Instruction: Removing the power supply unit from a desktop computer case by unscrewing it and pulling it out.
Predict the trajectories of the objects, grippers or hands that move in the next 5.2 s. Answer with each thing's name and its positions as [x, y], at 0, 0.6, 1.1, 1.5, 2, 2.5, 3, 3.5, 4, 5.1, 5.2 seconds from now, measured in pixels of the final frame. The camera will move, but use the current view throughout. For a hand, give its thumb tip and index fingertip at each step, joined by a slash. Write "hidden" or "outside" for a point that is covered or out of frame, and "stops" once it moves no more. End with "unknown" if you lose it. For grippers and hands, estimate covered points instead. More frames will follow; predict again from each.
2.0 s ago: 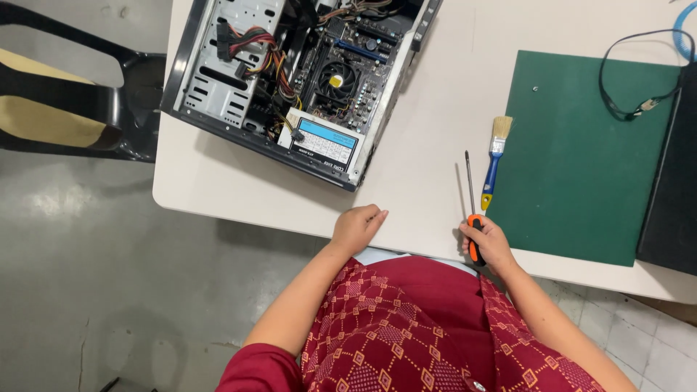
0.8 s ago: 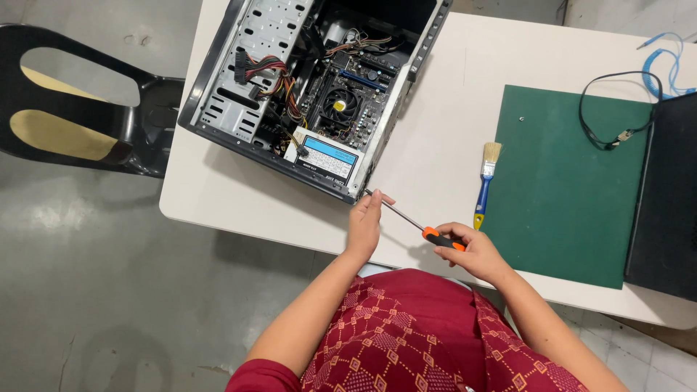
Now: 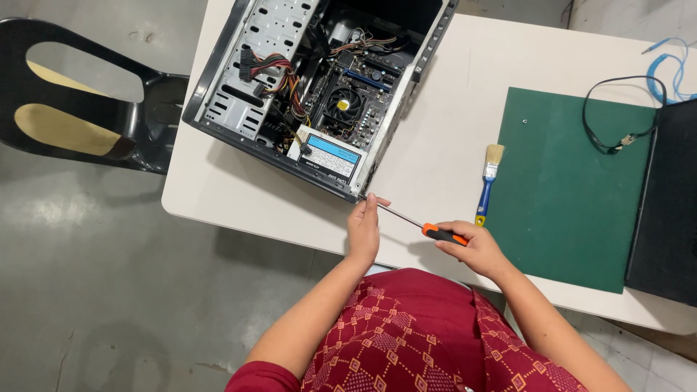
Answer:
left hand: [371, 195]/[390, 205] [371, 194]/[389, 204] [385, 196]/[398, 211] [386, 197]/[398, 221] [389, 197]/[397, 224] [396, 203]/[409, 222] [401, 207]/[411, 225] [395, 205]/[403, 220] [396, 208]/[401, 222] [391, 199]/[400, 215] [389, 199]/[397, 214]
right hand: [437, 244]/[434, 227] [436, 243]/[433, 227] [436, 239]/[433, 223] [443, 242]/[430, 238] [440, 245]/[437, 234] [460, 237]/[448, 225] [440, 262]/[450, 236] [455, 244]/[447, 229] [450, 254]/[450, 234] [461, 231]/[448, 232] [457, 240]/[457, 226]

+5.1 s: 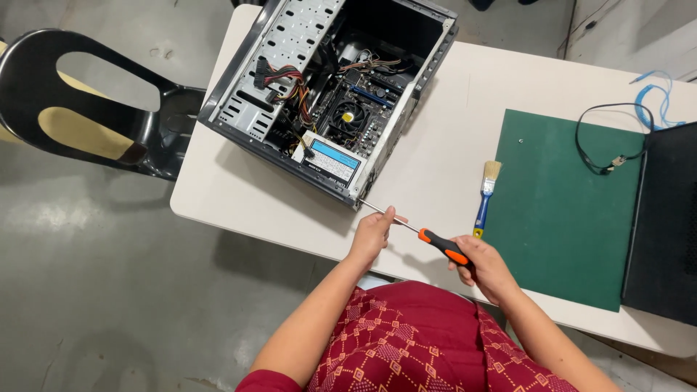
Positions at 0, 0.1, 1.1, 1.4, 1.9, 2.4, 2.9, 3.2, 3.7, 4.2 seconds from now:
orange and black screwdriver: [419, 232] [421, 230] [421, 229] [420, 230] [419, 232] [424, 224] [422, 231] [421, 231] [436, 235] [457, 244]
small silver screws: hidden hidden hidden hidden hidden hidden hidden hidden [378, 204] [402, 210]
left hand: [392, 204]/[400, 221] [389, 205]/[397, 220] [381, 200]/[390, 213] [380, 200]/[391, 209] [374, 197]/[389, 207] [373, 198]/[388, 204] [369, 198]/[385, 204] [374, 200]/[388, 204] [377, 208]/[388, 201] [396, 200]/[412, 201]
right hand: [459, 239]/[447, 241] [455, 248]/[455, 235] [450, 255]/[454, 234] [462, 235]/[447, 237] [458, 237]/[448, 238] [463, 230]/[458, 230] [456, 232]/[448, 236] [455, 239]/[446, 238] [471, 241]/[459, 238] [494, 254]/[483, 250]

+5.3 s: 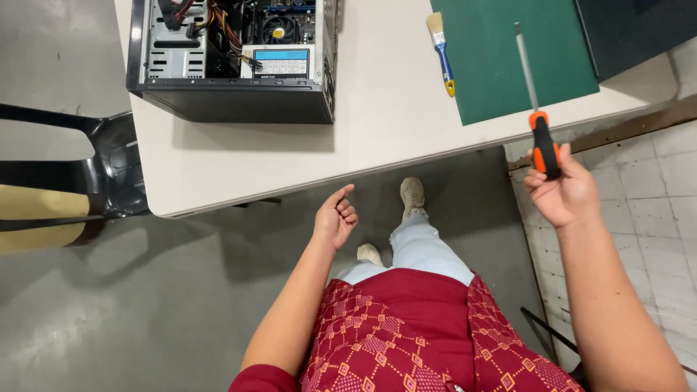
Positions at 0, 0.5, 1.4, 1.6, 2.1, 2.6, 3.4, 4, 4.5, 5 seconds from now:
orange and black screwdriver: [536, 109] [571, 97] [480, 81] [470, 71] [437, 96] [422, 94] [412, 107] stops
open desktop computer case: [234, 49] [234, 49] [243, 29] [237, 26] [245, 25] [241, 12] stops
small silver screws: hidden hidden hidden hidden hidden [304, 121] [392, 103] [418, 53] [435, 18] [435, 27]
left hand: [344, 190]/[351, 185] [322, 176]/[329, 173] [323, 108]/[310, 99] [324, 103]/[312, 95] [329, 105]/[311, 86] [270, 52]/[298, 36] [376, 13]/[394, 21] [376, 26]/[381, 21] [346, 25]/[355, 23] [334, 22]/[345, 21]
right hand: [564, 142]/[542, 147] [590, 139]/[561, 141] [517, 68]/[509, 80] [517, 46]/[513, 59] [473, 80]/[462, 82] [435, 86]/[441, 76] [387, 27]/[385, 28] [421, 36]/[417, 39] outside outside

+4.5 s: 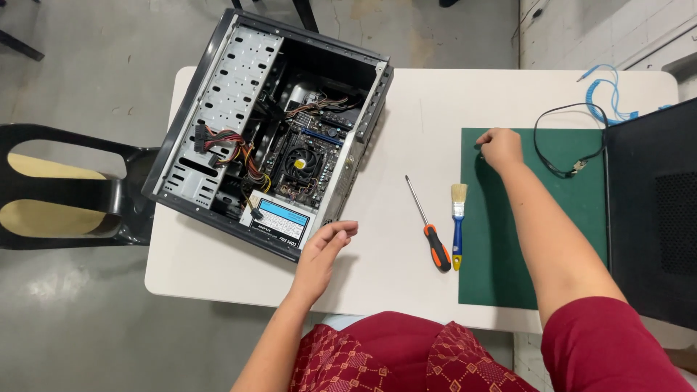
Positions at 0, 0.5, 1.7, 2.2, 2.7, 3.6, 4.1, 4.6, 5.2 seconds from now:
left hand: [343, 232]/[356, 224] [336, 217]/[350, 213] [333, 219]/[328, 205] [326, 223]/[320, 211] [318, 223]/[323, 207] [252, 174]/[243, 170] [244, 184]/[247, 169] [245, 152]/[249, 157] [264, 219]/[265, 169]
right hand: [488, 149]/[479, 146] [480, 154]/[476, 146] [489, 134]/[484, 130] [417, 240]/[422, 224] [379, 188]/[382, 176] [241, 205]/[261, 186] [240, 219]/[254, 193] [235, 208]/[250, 176] [359, 189]/[367, 190]

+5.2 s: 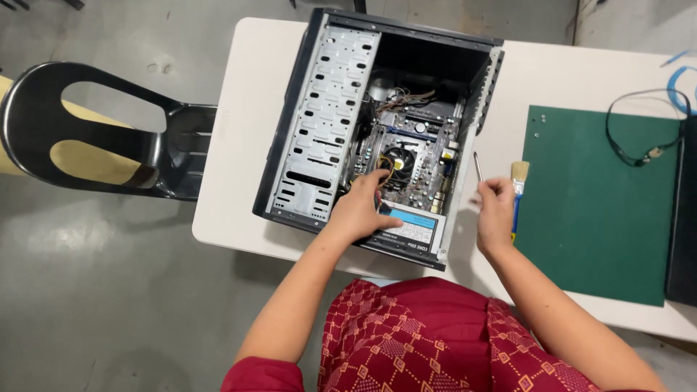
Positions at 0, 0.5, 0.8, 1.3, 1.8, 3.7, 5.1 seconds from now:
grey power supply unit with wires: [409, 226] [396, 225] [399, 220] [400, 206] [397, 193] [675, 308] [630, 240]
black SATA cable: [645, 125] [645, 125] [645, 125] [645, 125] [645, 125] [645, 125] [614, 127]
left hand: [403, 226]/[390, 174] [388, 214]/[371, 165] [386, 198]/[366, 160] [383, 183]/[370, 154] [382, 170]/[370, 148] [527, 244]/[635, 180] [565, 233]/[549, 237]
right hand: [481, 184]/[487, 184] [453, 223]/[430, 228] [445, 227]/[447, 211] [368, 221]/[379, 169] [375, 220]/[381, 166] outside [614, 158]/[625, 148]

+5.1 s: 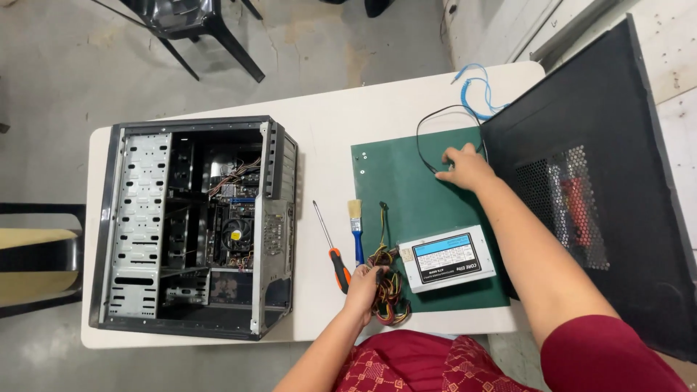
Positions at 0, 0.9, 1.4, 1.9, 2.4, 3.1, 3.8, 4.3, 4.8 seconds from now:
grey power supply unit with wires: [446, 259] [444, 224] [456, 147] stops
black SATA cable: [449, 139] [456, 142] [479, 73] [522, 102] [490, 151] stops
left hand: [389, 266]/[379, 273] [404, 222]/[391, 215] [413, 145]/[398, 152] [412, 150]/[391, 159] [408, 180]/[387, 165] [389, 187]/[367, 180] [410, 212]/[396, 213] [416, 214]/[415, 223] [415, 261]/[410, 261]
right hand: [436, 177]/[445, 164] [464, 187]/[460, 179] [473, 110]/[465, 102] [526, 146]/[547, 129] [478, 205]/[518, 185] [448, 223]/[480, 200] [428, 229]/[424, 197] [435, 227]/[438, 224] [469, 177]/[474, 180]

